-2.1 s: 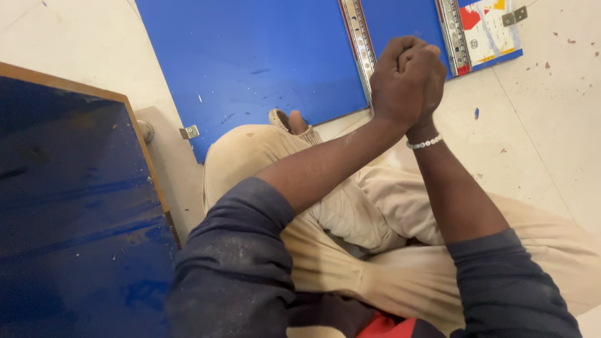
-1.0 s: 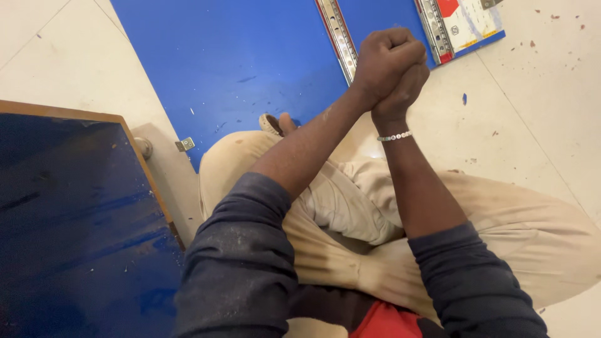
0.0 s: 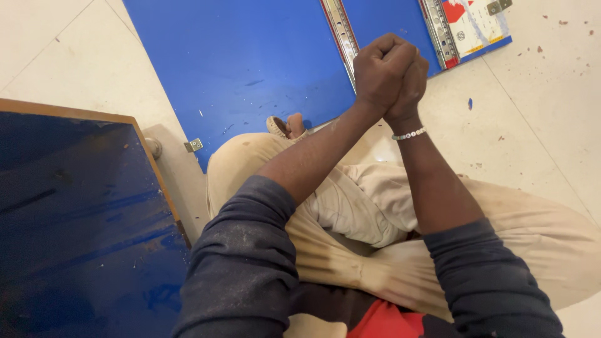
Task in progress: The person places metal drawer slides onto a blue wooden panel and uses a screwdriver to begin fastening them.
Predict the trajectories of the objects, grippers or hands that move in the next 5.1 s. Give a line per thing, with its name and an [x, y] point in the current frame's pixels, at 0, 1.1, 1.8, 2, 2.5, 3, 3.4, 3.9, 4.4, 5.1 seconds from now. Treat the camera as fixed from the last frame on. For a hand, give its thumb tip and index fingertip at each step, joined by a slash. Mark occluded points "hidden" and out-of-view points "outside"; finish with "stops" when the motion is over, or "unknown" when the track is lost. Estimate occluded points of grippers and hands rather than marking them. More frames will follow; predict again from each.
green-handled screwdriver: hidden hidden hidden [387, 100] [382, 102] [382, 103] [382, 102] [379, 103] [387, 94] [396, 82]
left hand: [409, 47]/[410, 54] [414, 54]/[417, 63] [415, 50]/[417, 53] [410, 45]/[414, 41] [436, 53]/[431, 30] [435, 52]/[432, 38] [433, 55]/[431, 51] [437, 55]/[430, 46] [431, 77]/[416, 53] [410, 95]/[413, 50]
right hand: [383, 73]/[385, 67] [384, 73]/[401, 67] [404, 57]/[389, 67] [413, 71]/[396, 78] [408, 70]/[390, 67] [409, 67]/[395, 74] [413, 56]/[400, 57] [405, 69]/[392, 58] [396, 65]/[393, 81] [407, 48]/outside

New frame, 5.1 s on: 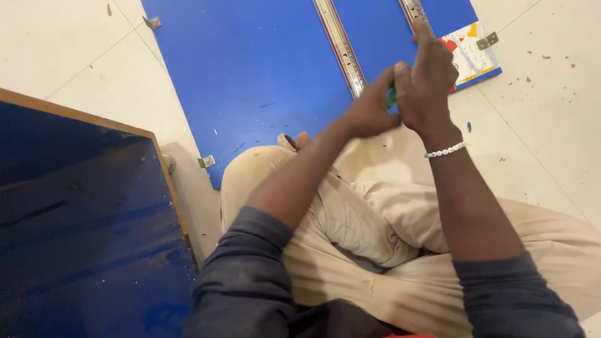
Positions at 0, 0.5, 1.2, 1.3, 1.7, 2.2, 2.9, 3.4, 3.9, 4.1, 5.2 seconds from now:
green-handled screwdriver: [392, 98] hidden hidden hidden hidden hidden hidden [380, 86] hidden hidden hidden
left hand: [405, 110]/[406, 69] [415, 90]/[401, 66] [411, 87]/[397, 70] [405, 88]/[401, 73] [416, 89]/[406, 74] [404, 85]/[404, 76] [408, 96]/[405, 85] [402, 99]/[392, 87] [408, 99]/[395, 80] [406, 94]/[393, 77] [395, 86]/[402, 74]
right hand: [401, 66]/[420, 22] [376, 54]/[393, 23] [370, 61]/[378, 33] [373, 59]/[381, 31] [376, 61]/[391, 35] [378, 55]/[385, 31] [385, 61]/[384, 41] [357, 75]/[385, 34] unknown

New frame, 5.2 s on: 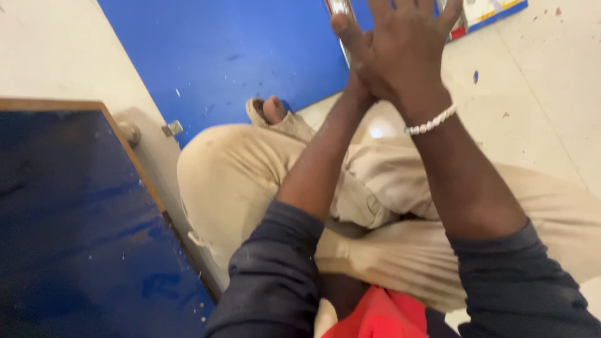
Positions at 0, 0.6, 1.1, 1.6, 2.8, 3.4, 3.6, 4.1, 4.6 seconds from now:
left hand: [396, 47]/[405, 29] [439, 59]/[432, 26] [406, 57]/[403, 18] outside/[438, 27] outside/[400, 27] [425, 17]/[408, 35] [419, 9]/[410, 28] [431, 13]/[415, 30] [439, 1]/outside
right hand: [343, 24]/outside [384, 9]/[400, 0] [414, 5]/[407, 9] [436, 21]/[408, 54] [398, 13]/[383, 35] [416, 22]/[397, 39] [404, 18]/[390, 41] [405, 14]/[400, 37] [409, 9]/[403, 33]

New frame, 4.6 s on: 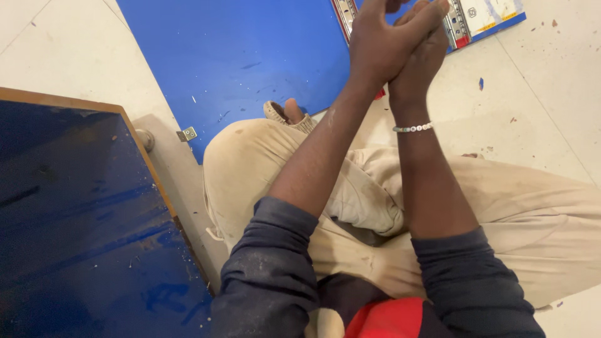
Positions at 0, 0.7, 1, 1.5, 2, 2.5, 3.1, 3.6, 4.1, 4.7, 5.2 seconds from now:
left hand: [435, 10]/[413, 3] [433, 12]/outside [435, 18]/[428, 15] [437, 16]/[419, 1] [428, 12]/outside [431, 26]/[431, 27] [424, 22]/[437, 10] [433, 20]/[440, 8] [441, 20]/outside [440, 10]/[441, 2] [436, 6]/outside
right hand: [407, 17]/[401, 40] [409, 15]/[400, 38] [418, 17]/[404, 45] [417, 17]/[399, 40] [408, 17]/[398, 38] [411, 26]/[401, 49] [404, 29]/[395, 40] [420, 27]/[403, 40] [429, 28]/[419, 35] [423, 10]/[409, 33] [424, 1]/[408, 21]

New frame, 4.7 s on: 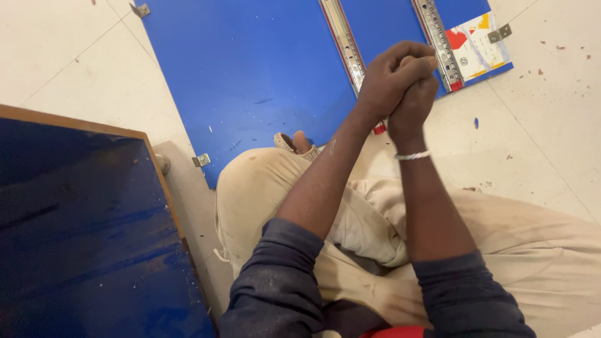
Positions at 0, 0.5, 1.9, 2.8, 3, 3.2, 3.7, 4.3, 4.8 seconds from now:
left hand: [428, 61]/[430, 54] [425, 58]/[420, 48] [426, 58]/[427, 56] [434, 60]/[433, 52] [431, 60]/[424, 40] [435, 63]/[431, 42] [435, 63]/[428, 48] [436, 64]/[428, 46] [441, 71]/[431, 52]
right hand: [414, 61]/[403, 78] [415, 54]/[402, 69] [408, 57]/[402, 71] [406, 62]/[402, 72] [417, 59]/[412, 69] [424, 63]/[414, 72] [425, 63]/[415, 77] [427, 63]/[416, 76] [423, 65]/[412, 83]

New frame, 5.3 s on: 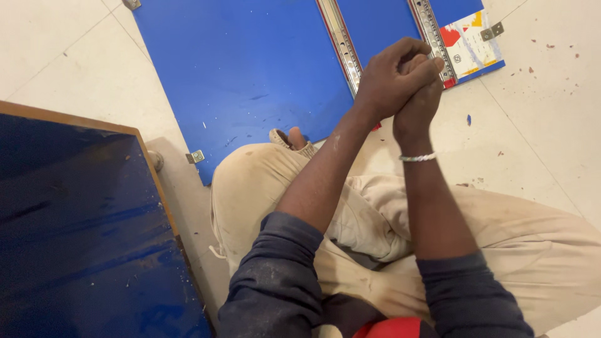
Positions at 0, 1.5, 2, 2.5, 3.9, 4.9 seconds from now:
green-handled screwdriver: hidden hidden hidden [402, 94] [408, 81] [401, 79]
left hand: [436, 65]/[427, 53] [434, 48]/[432, 50] [424, 45]/[426, 50] [415, 45]/[421, 57] [401, 84]/[408, 35] [409, 94]/[405, 74]
right hand: [429, 60]/[416, 84] [410, 64]/[402, 68] [429, 69]/[405, 66] [424, 62]/[401, 66] [398, 80]/[412, 70] [407, 83]/[412, 76]

